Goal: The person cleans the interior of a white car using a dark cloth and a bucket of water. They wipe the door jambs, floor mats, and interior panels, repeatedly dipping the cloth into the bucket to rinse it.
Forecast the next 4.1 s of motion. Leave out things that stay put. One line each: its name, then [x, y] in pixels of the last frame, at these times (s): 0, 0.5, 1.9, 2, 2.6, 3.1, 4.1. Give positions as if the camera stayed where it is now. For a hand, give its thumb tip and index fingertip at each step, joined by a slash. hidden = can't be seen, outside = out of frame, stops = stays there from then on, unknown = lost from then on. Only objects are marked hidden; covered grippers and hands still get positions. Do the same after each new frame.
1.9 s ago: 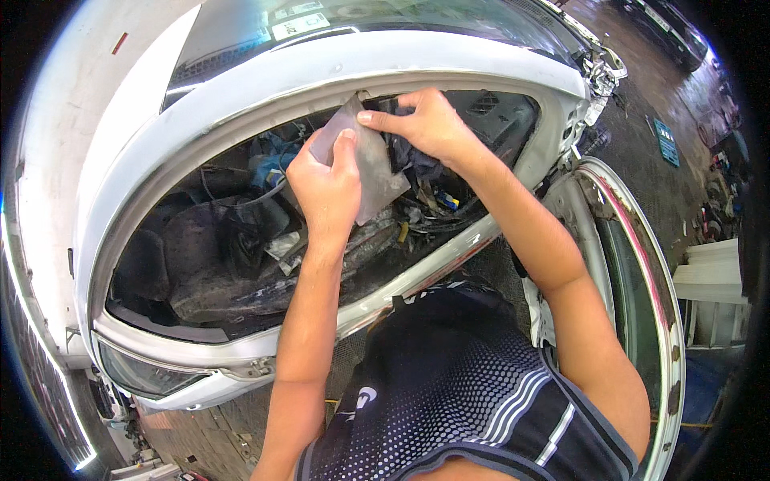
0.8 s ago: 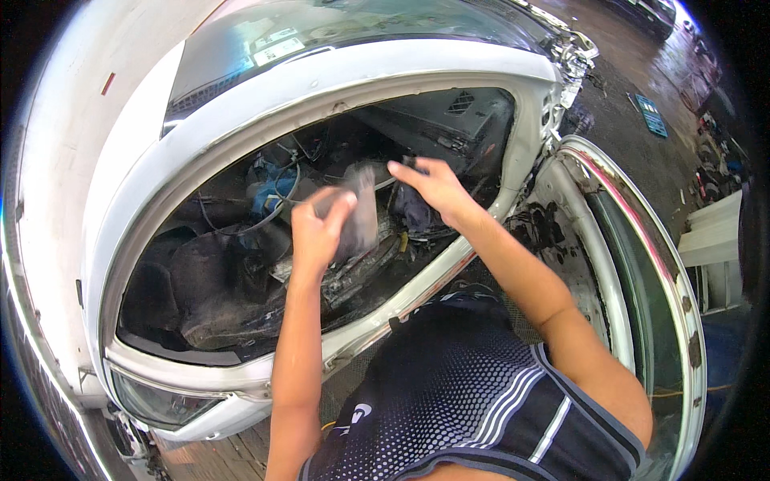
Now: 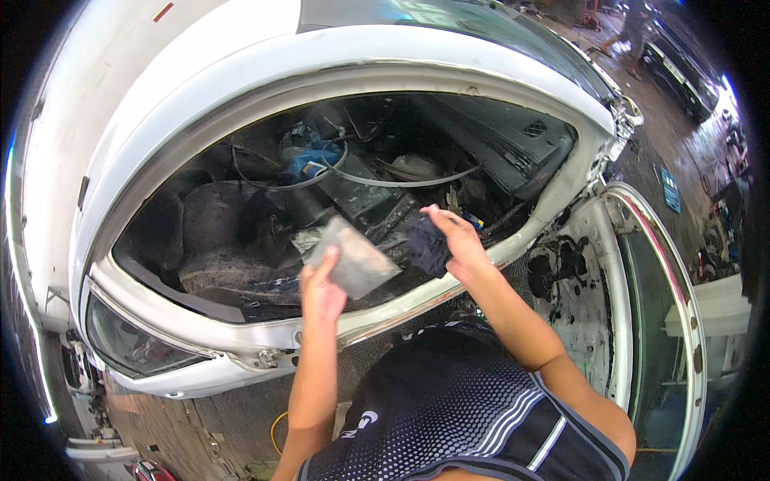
flat grey metal scraper plate: [354, 259] [326, 293] [331, 383] [329, 389] [320, 442] [337, 435] [439, 478]
dark cloth: [427, 244] [295, 106] [535, 314] [534, 318] [537, 333] [533, 335] hidden
left hand: [333, 250]/[335, 239] [308, 286]/[306, 275] [333, 386]/[327, 381] [330, 394]/[324, 389] [332, 443]/[328, 439] [343, 441]/[338, 439] [433, 475]/[435, 479]
right hand: [435, 209]/[423, 212] [314, 129]/[287, 122] [529, 303]/[531, 313] [528, 308]/[533, 319] [529, 330]/[542, 337] [525, 328]/[536, 331] [460, 316]/[460, 296]

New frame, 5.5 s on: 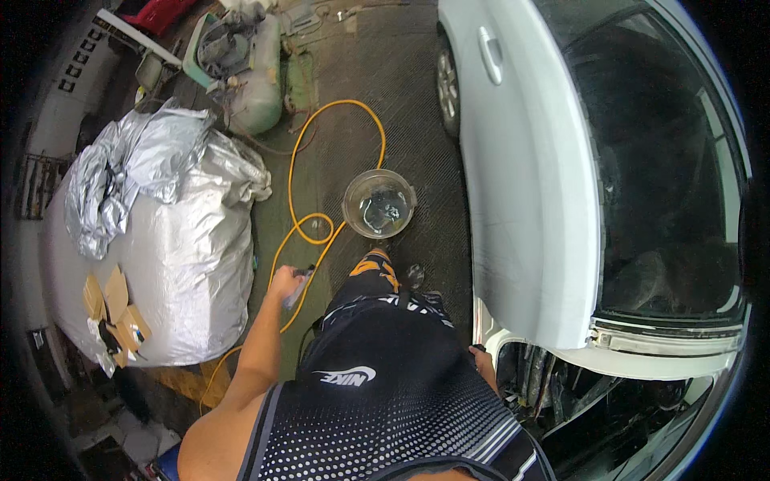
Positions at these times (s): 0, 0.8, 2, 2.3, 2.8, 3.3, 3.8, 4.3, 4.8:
flat grey metal scraper plate: [297, 285] [288, 238] [312, 110] [311, 90] [334, 26] [342, 37] [348, 51] [340, 43] [379, 45]
dark cloth: [478, 350] [476, 263] [468, 85] [470, 78] [472, 91] [331, 134] [191, 123] [188, 177] [164, 245]
white rear car door: [571, 168] [571, 168] [571, 168] [571, 168] [579, 174] [461, 182] [309, 135] [286, 179] [305, 228]
left hand: [302, 280]/[298, 277] [296, 229]/[291, 229] [318, 105]/[313, 106] [316, 86]/[312, 84] [335, 28]/[332, 24] [341, 37]/[344, 32] [347, 51]/[355, 48] [342, 46]/[349, 40] [379, 47]/[384, 42]
right hand: [469, 346]/[470, 349] [466, 263]/[475, 267] [463, 90]/[490, 70] [462, 80]/[489, 72] [472, 89]/[486, 96] [330, 138]/[351, 134] [200, 128]/[192, 136] [181, 183]/[175, 193] [150, 255]/[145, 264]

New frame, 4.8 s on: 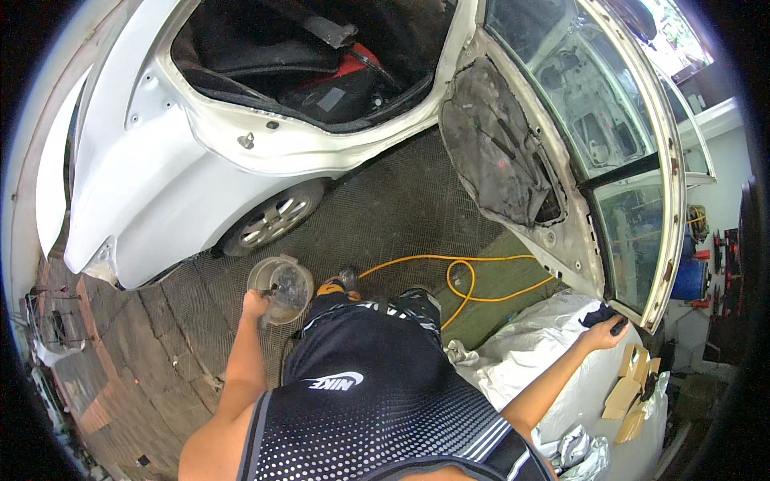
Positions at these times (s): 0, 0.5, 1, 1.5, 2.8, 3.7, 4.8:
flat grey metal scraper plate: [266, 301] [278, 288] [288, 285] [280, 315] [278, 321] [279, 249] [335, 100]
dark cloth: [603, 319] [593, 321] [552, 309] [466, 313] [490, 300] [527, 310] [520, 240]
white rear car door: [559, 162] [567, 162] [546, 126] [546, 126] [534, 163] [525, 123] [472, 19]
left hand: [270, 298]/[259, 298] [281, 289]/[270, 289] [291, 287]/[280, 285] [284, 315]/[273, 314] [281, 321]/[271, 320] [281, 255]/[277, 251] [327, 103]/[329, 101]
right hand: [620, 314]/[625, 317] [612, 321]/[615, 323] [569, 307]/[562, 310] [460, 314]/[468, 312] [513, 280]/[513, 276] [534, 304]/[535, 298] [538, 232]/[534, 230]

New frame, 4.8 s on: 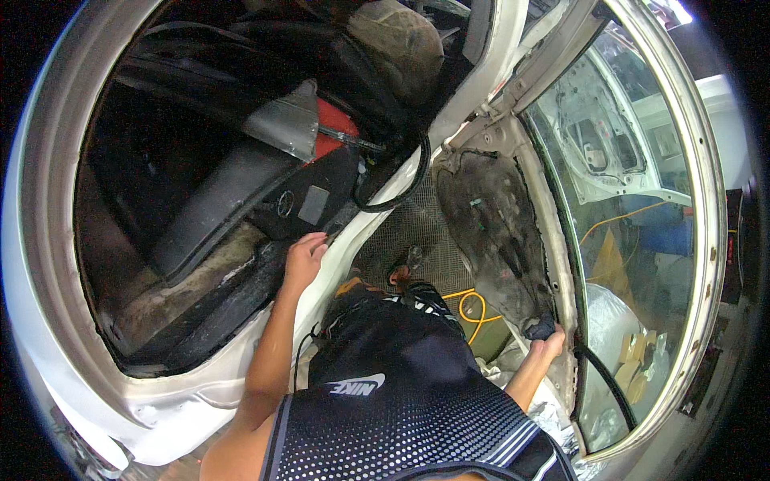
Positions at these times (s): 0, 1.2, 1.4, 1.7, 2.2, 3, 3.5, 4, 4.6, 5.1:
flat grey metal scraper plate: [330, 237] [325, 245] [325, 248] [322, 273] [320, 353] [284, 442] [289, 436] [293, 431] [329, 422] [334, 402]
dark cloth: [540, 328] [563, 326] [563, 326] [565, 317] [559, 317] [580, 378] [588, 385] stops
white rear car door: [556, 234] [565, 229] [567, 229] [565, 245] [567, 274] [584, 307] [595, 379] [610, 403] [594, 398] [589, 371]
left hand: [323, 247]/[322, 239] [320, 258]/[319, 251] [320, 262]/[319, 255] [316, 286]/[315, 279] [324, 370]/[318, 362] [289, 448]/[283, 442] [290, 471]/[286, 467] [295, 435]/[284, 429] [329, 429]/[321, 423] [333, 402]/[328, 397]
right hand: [555, 321]/[551, 316] [574, 313]/[571, 310] [574, 312]/[570, 309] [572, 304]/[569, 299] [570, 301]/[566, 297] [597, 365]/[598, 369] [591, 379]/[602, 379] [589, 384]/[598, 385] [586, 384]/[592, 384] [593, 378]/[599, 378]

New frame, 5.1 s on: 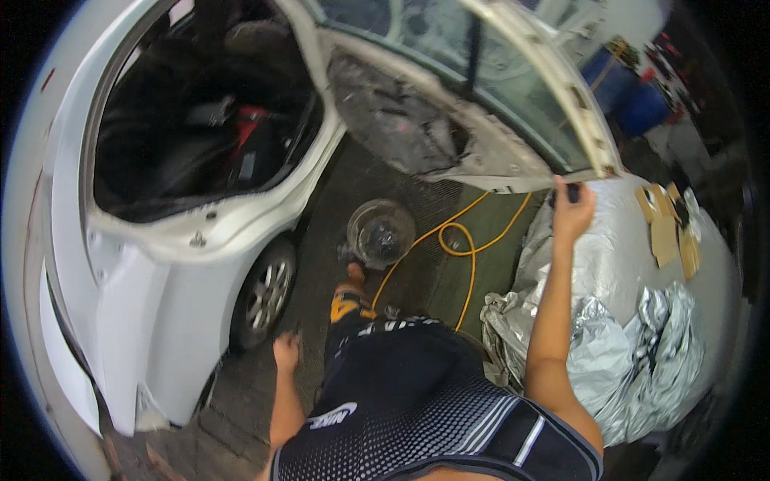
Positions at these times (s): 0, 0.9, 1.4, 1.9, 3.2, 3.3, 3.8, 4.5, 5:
flat grey metal scraper plate: [296, 343] [259, 217] [247, 204] [105, 165] hidden hidden hidden hidden hidden
dark cloth: [569, 194] [592, 211] [549, 208] hidden hidden hidden [230, 192] [208, 196] [197, 203]
white rear car door: [451, 102] [444, 82] [436, 74] [406, 62] stops
black rubber door seal: [301, 150] [301, 150] [301, 150] [301, 150] [301, 150] [301, 150] [301, 150] [321, 134] [292, 61]
left hand: [293, 340]/[289, 338] [254, 229]/[255, 224] [244, 216]/[246, 211] [99, 178]/[85, 170] [83, 47]/[70, 54] [93, 41]/[84, 40] [241, 189]/[235, 189] [204, 190]/[207, 196] [197, 196]/[197, 200]
right hand: [553, 173]/[572, 179] [594, 182]/[607, 187] [565, 183]/[564, 198] [395, 195]/[406, 194] [409, 207]/[423, 207] [408, 199]/[421, 202] [252, 152]/[254, 163] [315, 120]/[319, 127] [284, 61]/[293, 67]

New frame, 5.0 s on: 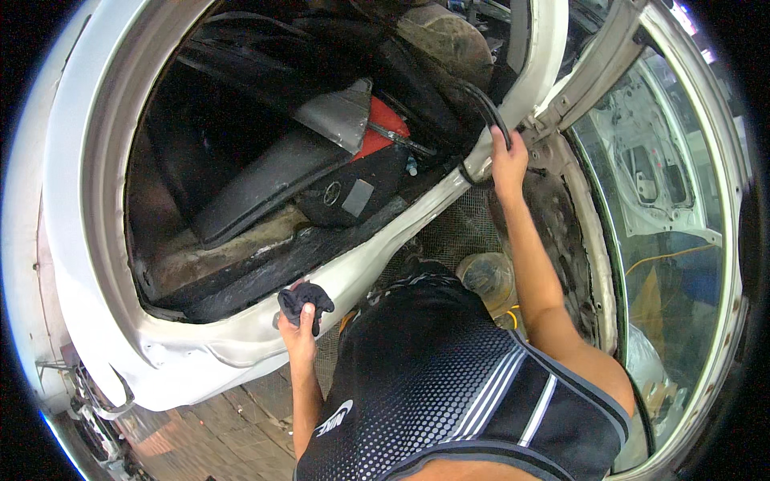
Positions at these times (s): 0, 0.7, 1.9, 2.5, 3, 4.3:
dark cloth: [306, 303] [307, 319] [307, 381] [343, 71] hidden [350, 253]
black rubber door seal: [498, 130] [369, 25] [357, 48] [452, 115] [418, 80] hidden
left hand: [309, 301]/[302, 286] [311, 322]/[303, 312] [305, 378]/[303, 372] [340, 72]/[334, 44] [346, 68]/[353, 46] [342, 233]/[342, 230]
right hand: [491, 128]/[494, 136] [356, 26]/[370, 25] [334, 56]/[363, 41] [445, 142]/[453, 142] [420, 101]/[427, 89] [483, 262]/[486, 256]

